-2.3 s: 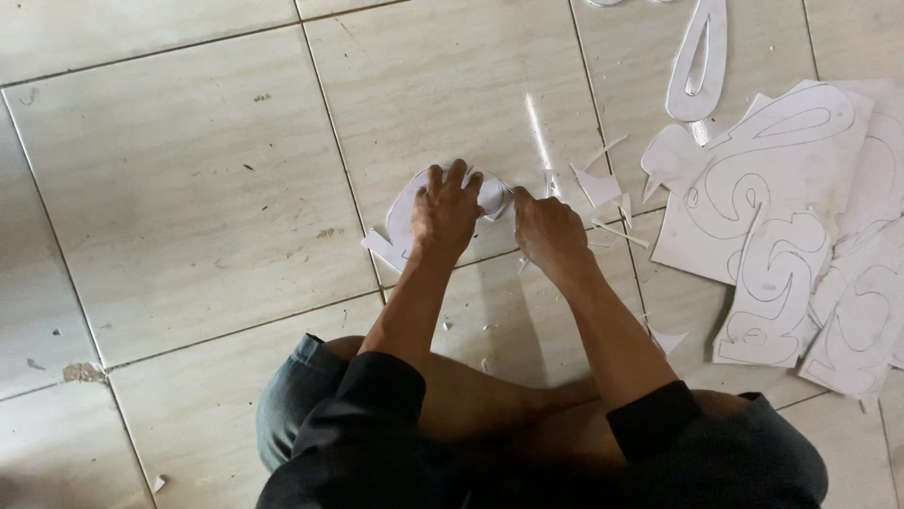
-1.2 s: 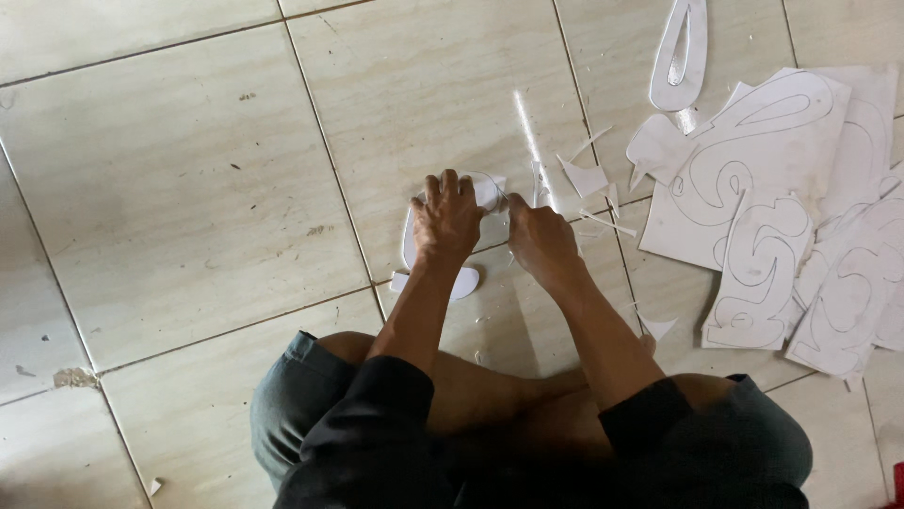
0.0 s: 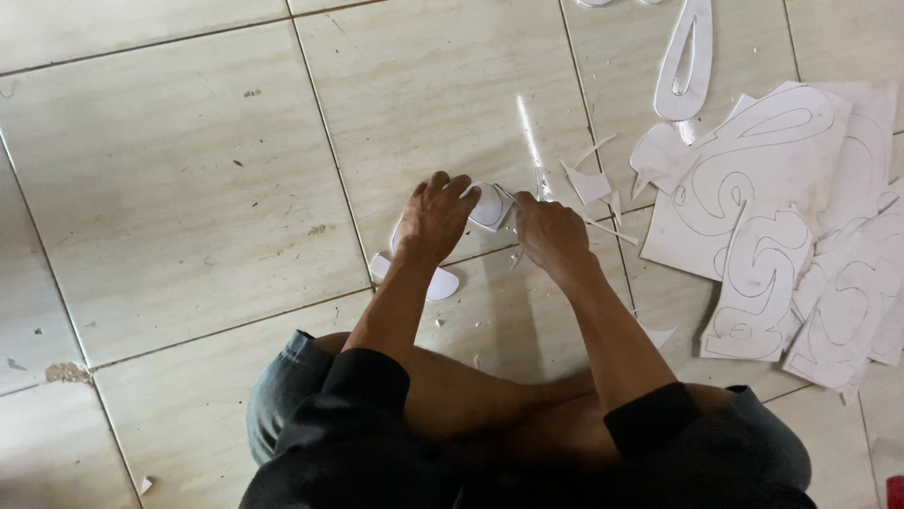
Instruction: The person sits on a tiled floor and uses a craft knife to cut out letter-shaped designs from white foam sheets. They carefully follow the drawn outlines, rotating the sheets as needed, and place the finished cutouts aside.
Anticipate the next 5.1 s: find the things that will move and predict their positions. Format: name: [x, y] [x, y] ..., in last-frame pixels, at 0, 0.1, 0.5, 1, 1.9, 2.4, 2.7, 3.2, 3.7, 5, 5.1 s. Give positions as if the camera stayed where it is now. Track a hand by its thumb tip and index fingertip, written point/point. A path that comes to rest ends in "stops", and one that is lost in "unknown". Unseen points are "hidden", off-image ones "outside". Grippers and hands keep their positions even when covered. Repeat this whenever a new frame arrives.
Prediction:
craft knife: [511, 197] [510, 196] [510, 198] [515, 204] [537, 253] [525, 191] [503, 192] [502, 194] [503, 194] [505, 212] [505, 215]
U-shaped white foam letter: [418, 233] [418, 234] [418, 232] [420, 234] [443, 242] [463, 264] [466, 266] [460, 273] stops
left hand: [456, 207]/[472, 197] [457, 211]/[473, 198] [461, 220]/[474, 196] [471, 221]/[475, 193] [467, 212]/[476, 195] [467, 223]/[463, 187] stops
right hand: [523, 214]/[521, 213] [522, 215]/[521, 214] [524, 217]/[523, 215] [526, 222]/[529, 228] [534, 259]/[533, 258] [522, 210]/[519, 187] [510, 209]/[502, 190] [514, 207]/[506, 200] [519, 209]/[510, 210] [511, 241]/[513, 225] [512, 245]/[514, 229]

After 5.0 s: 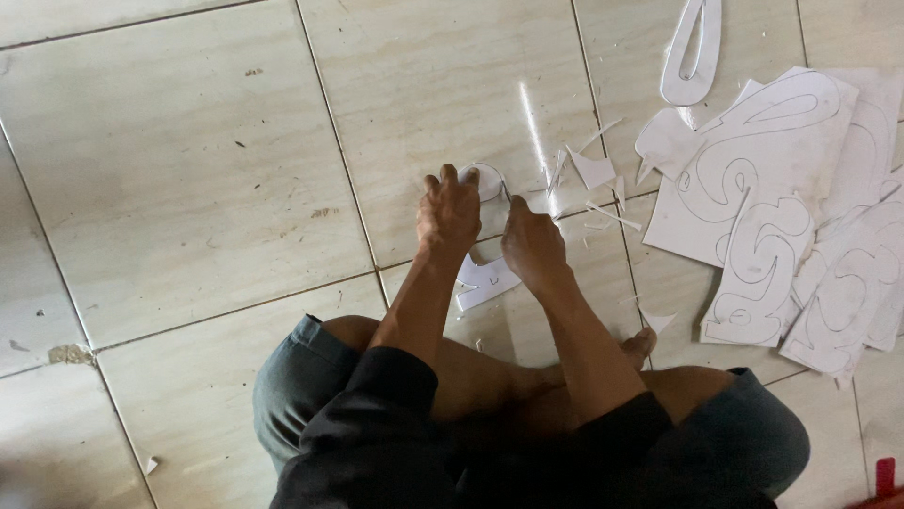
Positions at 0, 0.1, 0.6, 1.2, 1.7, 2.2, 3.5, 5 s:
craft knife: [508, 197] [509, 200] [510, 216] [509, 186] [507, 181] [512, 188] [525, 180] [500, 175]
U-shaped white foam letter: [465, 262] [465, 262] [462, 266] [468, 261] [470, 262] [469, 265] [491, 237] [489, 239]
left hand: [466, 212]/[472, 178] [466, 210]/[472, 177] [465, 211]/[477, 188] [469, 199]/[477, 183] [471, 197]/[476, 186] [466, 207]/[474, 181] [466, 225]/[482, 183] [477, 250]/[478, 185]
right hand: [514, 226]/[517, 210] [516, 230]/[517, 214] [514, 247]/[517, 229] [520, 212]/[516, 190] [524, 200]/[517, 193] [530, 219]/[525, 201] [533, 218]/[527, 183] [515, 199]/[506, 183]

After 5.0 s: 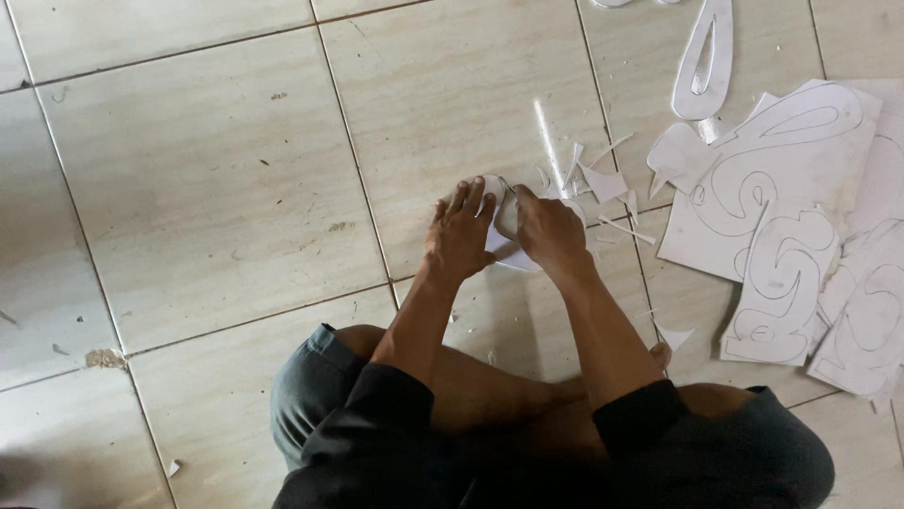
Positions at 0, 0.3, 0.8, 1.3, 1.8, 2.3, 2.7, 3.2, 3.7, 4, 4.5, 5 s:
craft knife: [511, 188] [511, 190] [513, 195] [512, 213] [511, 183] [511, 189] [565, 191] [604, 215] [666, 181] [741, 221] outside [841, 280]
U-shaped white foam letter: [501, 250] [504, 252] [508, 254] [505, 239] [512, 250] [513, 249] [515, 242] [508, 241] [531, 228] [544, 246] [711, 199] [693, 30]
left hand: [489, 262]/[490, 198] [491, 259]/[489, 198] [492, 258]/[490, 198] [497, 253]/[493, 194] [498, 258]/[491, 196] [499, 258]/[490, 196] [501, 255]/[489, 194] [475, 215]/[460, 173] [494, 188]/[488, 161] [517, 187]/[522, 166] [552, 292]/[544, 212] [551, 290]/[544, 207]
right hand: [527, 211]/[518, 196] [526, 216]/[520, 199] [525, 230]/[521, 204] [506, 246]/[517, 218] [521, 205]/[515, 185] [527, 211]/[519, 201] [567, 205]/[567, 186] [581, 226]/[587, 226] [649, 183]/[646, 187] [718, 237]/[716, 222] [872, 236]/[872, 248] [819, 270]/[845, 275]

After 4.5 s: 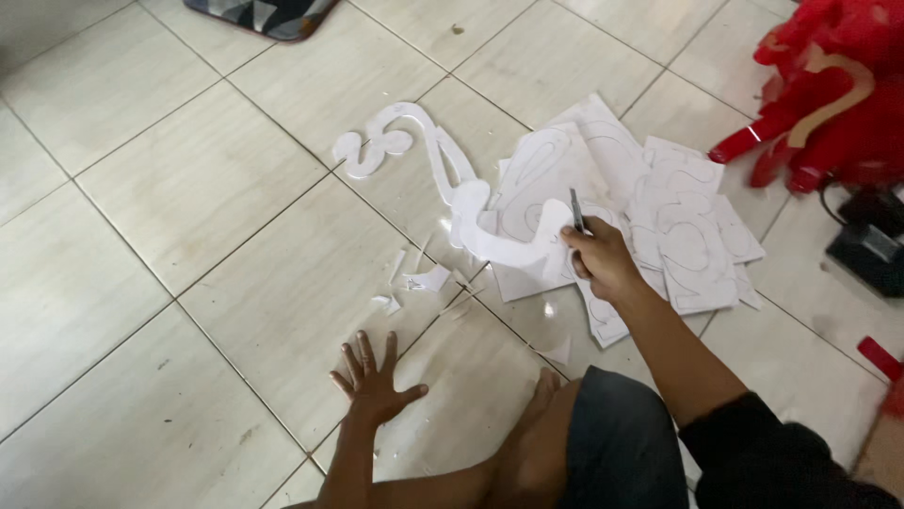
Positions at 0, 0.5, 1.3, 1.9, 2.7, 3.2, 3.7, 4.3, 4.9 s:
craft knife: [578, 215] [619, 250] [725, 303] [631, 228] [455, 254] [425, 288] [391, 310] [395, 313] [396, 275]
U-shaped white foam letter: [508, 249] [427, 169] stops
small foam sheet with round letter outline: [692, 243] [692, 243] [689, 246] [527, 223] [341, 343] [367, 352] [329, 376] [265, 353] [327, 389]
narrow foam sheet with S-like outline: [603, 297] [602, 277] [584, 291] stops
left hand: [430, 389]/[391, 333] [429, 388]/[391, 329] [428, 383]/[390, 327] [363, 323]/[324, 306] [258, 381]/[230, 367] [371, 393]/[347, 346] [373, 390]/[341, 339] [301, 358]/[223, 317] [366, 398]/[333, 335]
right hand: [564, 230]/[571, 237] [597, 255]/[624, 244] [697, 289]/[736, 310] [614, 251]/[618, 248] [441, 266]/[440, 257] [419, 305]/[417, 299] [392, 319]/[393, 314] [387, 305]/[380, 305] [398, 283]/[397, 279]

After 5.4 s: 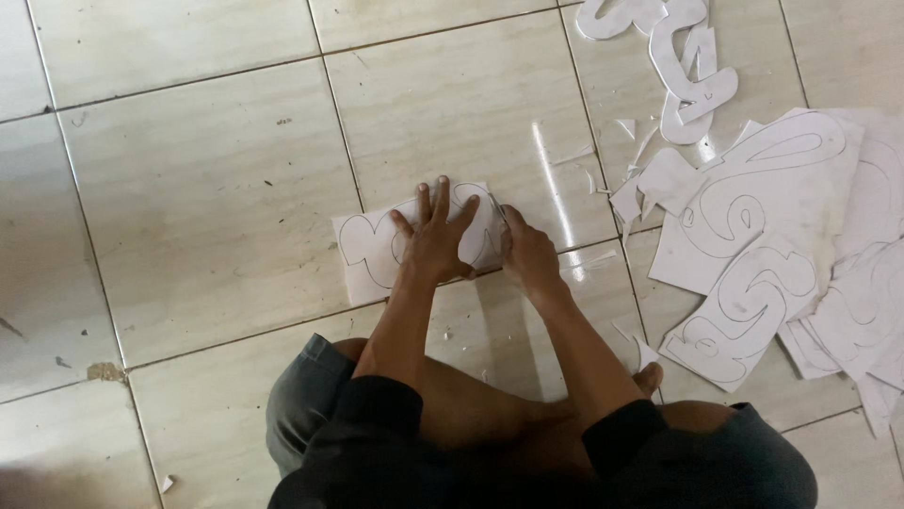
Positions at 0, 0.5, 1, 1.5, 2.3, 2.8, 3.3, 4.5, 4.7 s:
left hand: [472, 280]/[475, 200] [472, 281]/[474, 201] [471, 276]/[474, 200] [472, 279]/[475, 200] [470, 275]/[475, 199] [473, 275]/[474, 198] [473, 265]/[469, 188] [480, 263]/[468, 186] [480, 263]/[467, 187]
right hand: [504, 230]/[500, 208] [504, 231]/[496, 206] [507, 236]/[504, 216] [511, 246]/[506, 223] [513, 254]/[511, 232] [515, 250]/[513, 227] [507, 221]/[504, 200] [505, 223]/[502, 214] [507, 229]/[505, 215]

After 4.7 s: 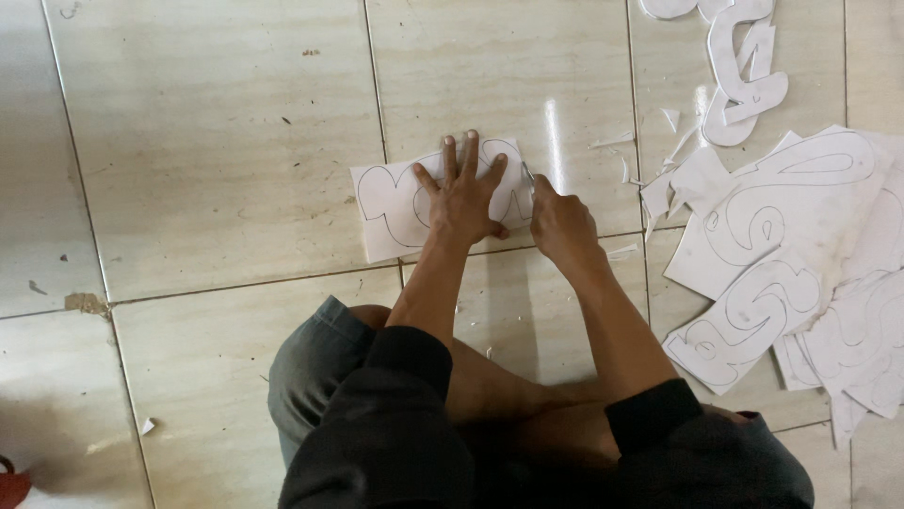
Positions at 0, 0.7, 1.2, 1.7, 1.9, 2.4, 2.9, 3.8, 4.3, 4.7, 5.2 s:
craft knife: [530, 174] [534, 186] [536, 193] [537, 201] [539, 205] [544, 219] [550, 258] [531, 171] [545, 232] [580, 227] [585, 195]
small foam sheet with round letter outline: [439, 199] [439, 199] [439, 200] [439, 199] [440, 197] [442, 199] [447, 197] [442, 196] [444, 199] [449, 192] [450, 177]
right hand: [539, 209]/[537, 193] [542, 215]/[539, 195] [544, 223]/[542, 201] [546, 236]/[544, 208] [547, 239]/[545, 213] [554, 253]/[554, 227] [561, 289]/[557, 268] [538, 200]/[536, 192] [554, 267]/[555, 241] [568, 237]/[576, 223] [581, 204]/[580, 194]

